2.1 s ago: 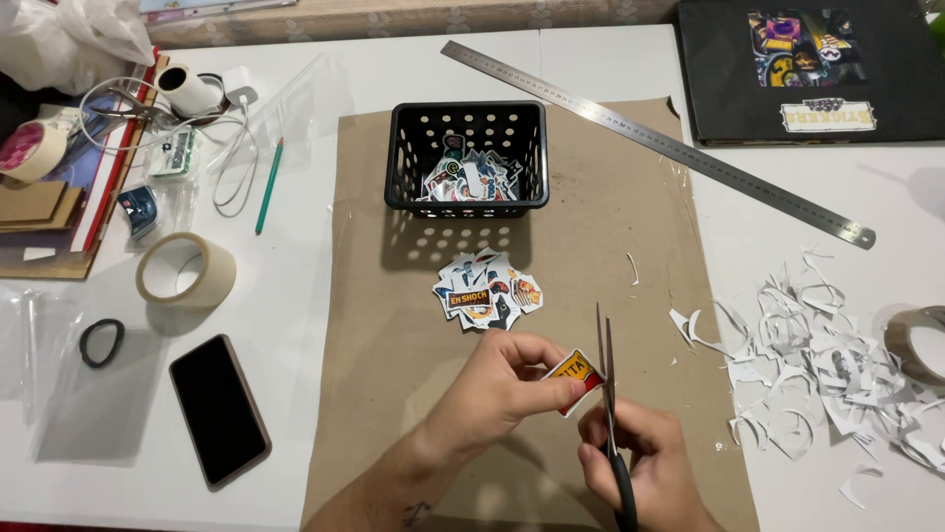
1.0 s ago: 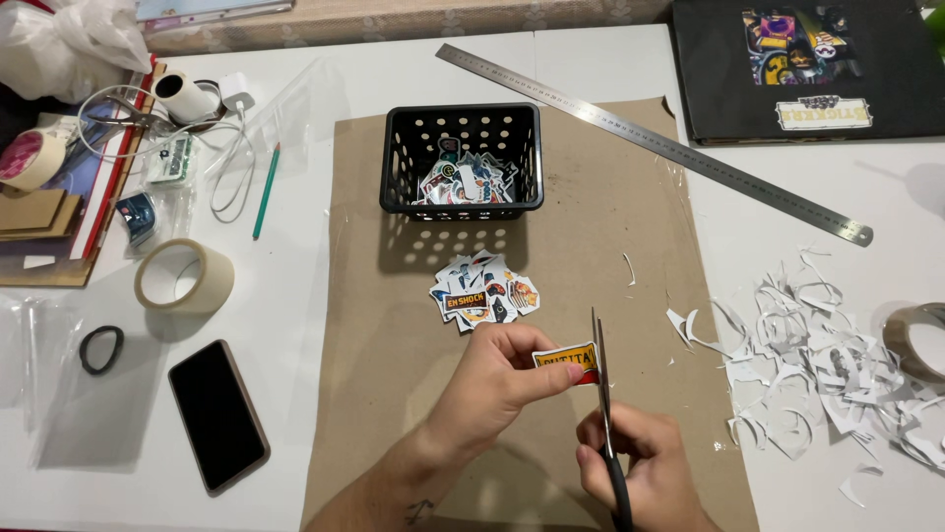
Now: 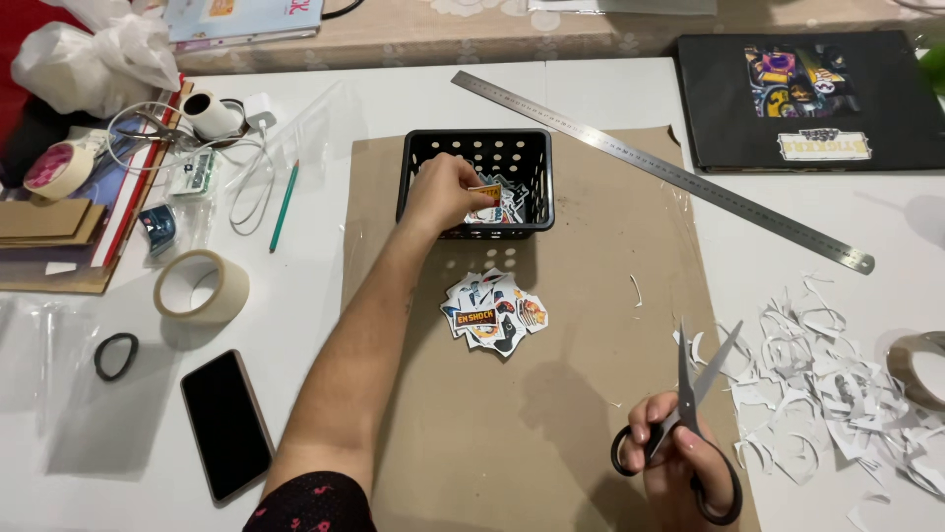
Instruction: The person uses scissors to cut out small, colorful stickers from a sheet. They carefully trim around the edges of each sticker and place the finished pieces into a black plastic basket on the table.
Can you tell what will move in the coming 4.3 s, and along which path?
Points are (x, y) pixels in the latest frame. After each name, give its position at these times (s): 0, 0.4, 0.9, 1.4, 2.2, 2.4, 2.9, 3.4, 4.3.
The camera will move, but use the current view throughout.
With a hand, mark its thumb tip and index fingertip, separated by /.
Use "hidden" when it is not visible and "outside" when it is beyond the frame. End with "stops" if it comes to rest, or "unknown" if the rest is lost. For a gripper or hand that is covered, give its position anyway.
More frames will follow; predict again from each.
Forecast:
black-handled scissors: (685, 414) (672, 404) (650, 422) (636, 430) (590, 419) (594, 418) (592, 374) (606, 368) (618, 365)
dark EN SHOCK sticker: (475, 318) (475, 318) (475, 318) (475, 318) (470, 322) (469, 317) (508, 332) (523, 361) (532, 379)
left hand: (496, 203)/(483, 199) (524, 183)/(510, 176) (657, 377)/(656, 361) (471, 328)/(462, 317) (466, 335)/(456, 314) (466, 331)/(464, 322) (517, 348)/(525, 342) (545, 378)/(550, 378) (544, 383)/(542, 393)
right hand: (681, 434)/(653, 422) (665, 431)/(641, 392) (651, 454)/(614, 437) (617, 445)/(595, 436) (562, 434)/(559, 436) (565, 432)/(563, 434) (543, 393)/(552, 371) (554, 379)/(568, 368) (561, 382)/(581, 374)

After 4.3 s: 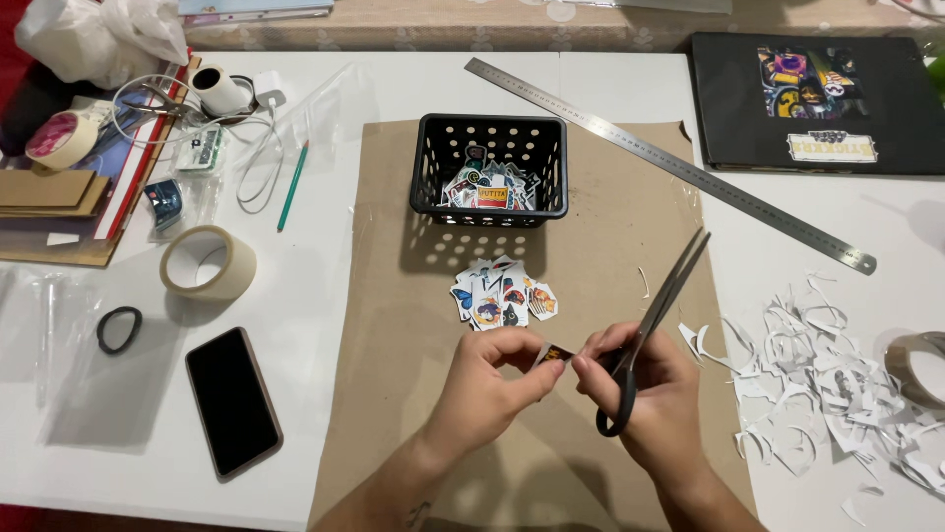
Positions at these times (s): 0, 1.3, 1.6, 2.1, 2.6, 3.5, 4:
black-handled scissors: (635, 347) (596, 411) (595, 407) (594, 405) (594, 406) (593, 413) (594, 418)
dark EN SHOCK sticker: (554, 356) (566, 347) (567, 349) (564, 348) (565, 349) (575, 344) (581, 349)
left hand: (561, 363)/(559, 373) (574, 356)/(565, 375) (575, 358)/(564, 381) (576, 357)/(567, 380) (577, 359)/(571, 379) (577, 354)/(575, 358) (580, 360)/(576, 366)
right hand: (577, 363)/(597, 355) (556, 424)/(575, 430) (555, 419)/(569, 425) (553, 418)/(570, 423) (553, 418)/(570, 423) (559, 432)/(576, 437) (562, 441)/(579, 447)

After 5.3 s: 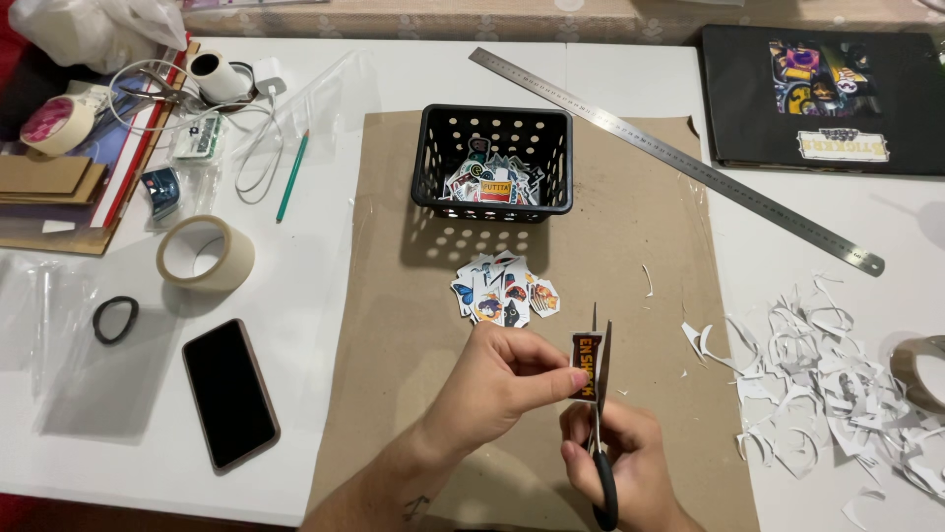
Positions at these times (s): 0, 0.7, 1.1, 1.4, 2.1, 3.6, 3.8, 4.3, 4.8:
dark EN SHOCK sticker: (586, 366) (588, 372) (587, 377) (587, 377) (594, 389) (596, 406) (591, 404) (579, 384) (574, 368)
left hand: (586, 377)/(578, 385) (587, 347)/(587, 357) (585, 354)/(587, 359) (586, 352)/(588, 359) (593, 364)/(593, 368) (601, 382)/(600, 380) (600, 381)/(601, 376) (599, 363)/(599, 370) (600, 354)/(598, 361)
right hand: (562, 443)/(584, 451) (566, 443)/(585, 448) (565, 442)/(587, 448) (567, 441)/(581, 444) (573, 438)/(581, 436) (582, 434)/(592, 439) (584, 434)/(581, 434) (580, 438)/(600, 446) (578, 443)/(592, 451)

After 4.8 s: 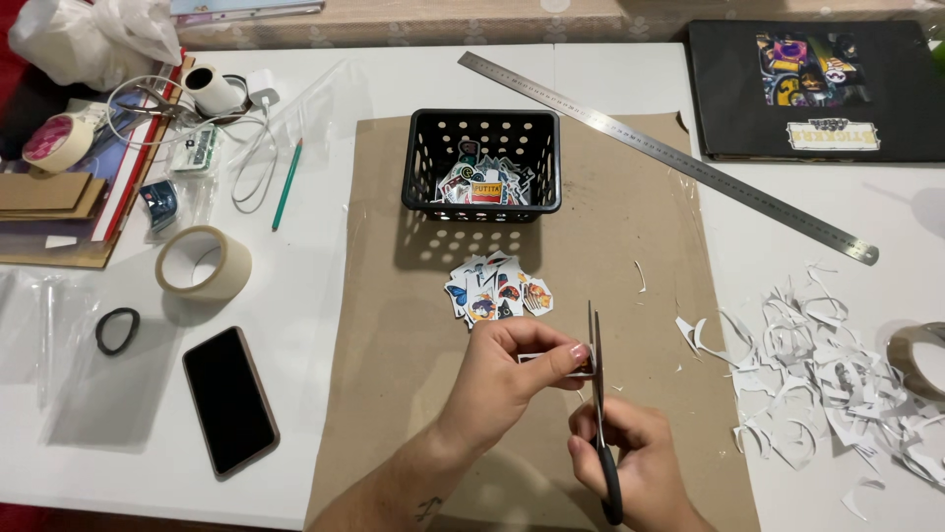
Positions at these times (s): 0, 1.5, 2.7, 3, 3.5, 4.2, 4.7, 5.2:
black-handled scissors: (600, 418) (602, 415) (612, 413) (607, 417) (608, 420) (617, 403) (619, 395) (620, 395)
dark EN SHOCK sticker: (561, 365) (571, 372) (574, 361) (575, 347) (580, 336) (604, 373) (604, 379) (604, 382)
left hand: (586, 350)/(586, 358) (592, 375)/(586, 404) (592, 370)/(594, 371) (584, 356)/(586, 355) (580, 341)/(578, 348) (605, 380)/(600, 385) (606, 387)/(599, 392) (608, 387)/(599, 395)
right hand: (571, 440)/(585, 448) (568, 431)/(587, 443) (580, 433)/(598, 441) (578, 441)/(591, 444) (573, 443)/(595, 450) (580, 420)/(584, 415) (584, 411)/(576, 401) (584, 412)/(583, 405)

